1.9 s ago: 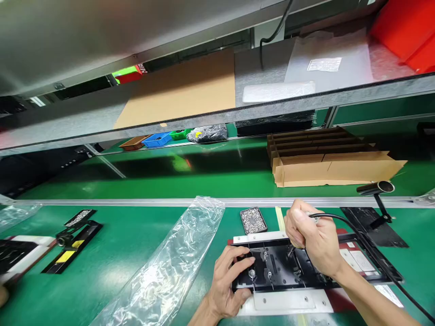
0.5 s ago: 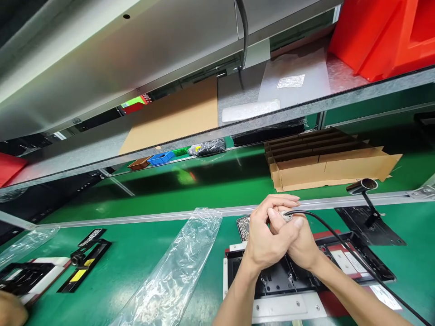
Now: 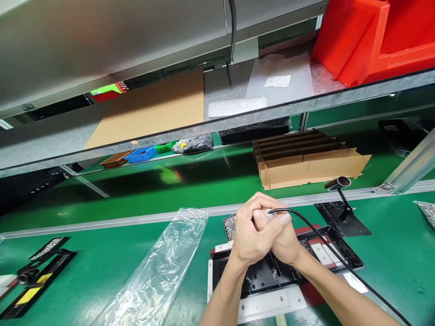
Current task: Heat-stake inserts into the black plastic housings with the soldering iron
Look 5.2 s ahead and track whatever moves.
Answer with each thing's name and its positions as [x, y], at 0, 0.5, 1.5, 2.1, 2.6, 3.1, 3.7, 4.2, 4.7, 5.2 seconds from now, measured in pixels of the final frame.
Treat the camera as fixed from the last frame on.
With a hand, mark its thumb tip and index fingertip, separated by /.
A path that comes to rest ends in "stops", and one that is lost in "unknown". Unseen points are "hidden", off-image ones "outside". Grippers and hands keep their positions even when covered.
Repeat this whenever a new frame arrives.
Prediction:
left hand: [293, 215]/[285, 213] [292, 214]/[281, 215] [275, 214]/[284, 216] [278, 208]/[282, 222] [278, 206]/[281, 221] [276, 206]/[280, 222] [278, 207]/[282, 221] [279, 208]/[281, 221] stops
right hand: [252, 209]/[252, 226] [250, 214]/[255, 228] [249, 215]/[255, 235] [246, 217]/[265, 238] [246, 215]/[258, 233] [246, 216]/[258, 233] [251, 212]/[254, 233] [250, 212]/[261, 235] [251, 214]/[264, 237] [250, 213]/[261, 233]

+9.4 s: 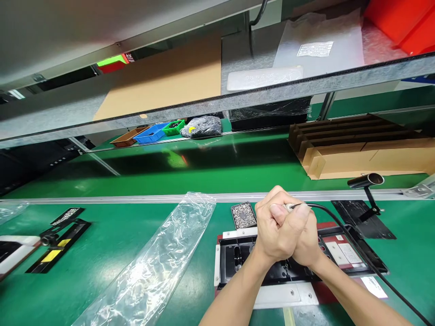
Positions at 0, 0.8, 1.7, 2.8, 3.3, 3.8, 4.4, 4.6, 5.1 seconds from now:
right hand: [272, 204]/[279, 227] [273, 204]/[283, 229] [272, 205]/[280, 227] [266, 209]/[283, 229] [266, 208]/[281, 228] [266, 208]/[281, 228] [268, 207]/[284, 226] [267, 207]/[285, 227] [265, 210]/[281, 228]

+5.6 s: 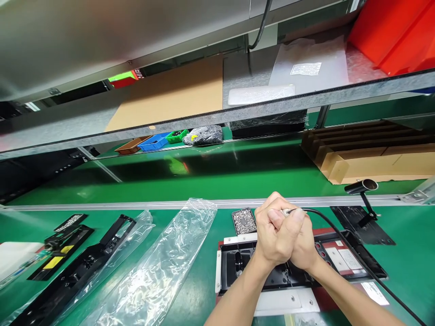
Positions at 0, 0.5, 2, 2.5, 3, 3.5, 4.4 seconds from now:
soldering iron with yellow taped handle: [285, 226] [285, 226] [286, 229] [281, 229] [278, 234] [275, 233] [292, 226]
left hand: [304, 208]/[300, 222] [303, 208]/[299, 223] [249, 215]/[256, 202] [244, 265]/[248, 250] [246, 269]/[247, 251] stops
right hand: [265, 212]/[280, 231] [265, 214]/[281, 232] [275, 204]/[288, 228] [276, 202]/[291, 230] [279, 203]/[292, 233] [279, 202]/[291, 232] [296, 193]/[315, 226]

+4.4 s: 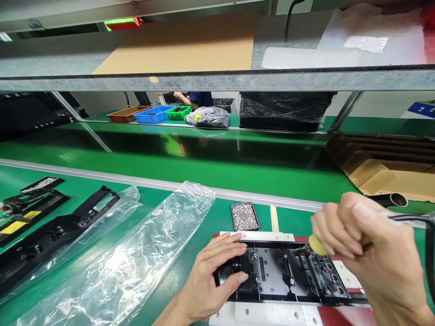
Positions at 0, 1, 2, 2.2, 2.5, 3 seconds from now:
soldering iron with yellow taped handle: [329, 239] [313, 242] [305, 247] stops
right hand: [347, 197]/[362, 245] [325, 204]/[335, 247] [317, 209]/[330, 253] [321, 211]/[333, 255] [323, 211]/[330, 253] [321, 211]/[330, 252]

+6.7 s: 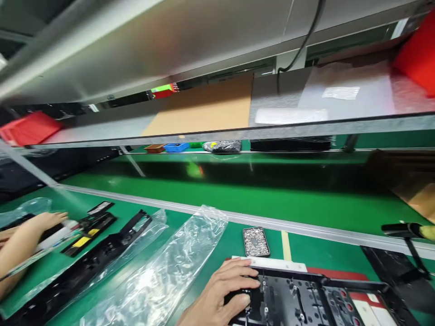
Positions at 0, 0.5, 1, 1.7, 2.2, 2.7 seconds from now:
black rectangular plastic housing with window: [318, 304] [319, 304] [310, 303] [318, 315] [304, 309] [293, 307]
left hand: [244, 297]/[256, 282] [253, 292]/[247, 292] outside outside outside outside

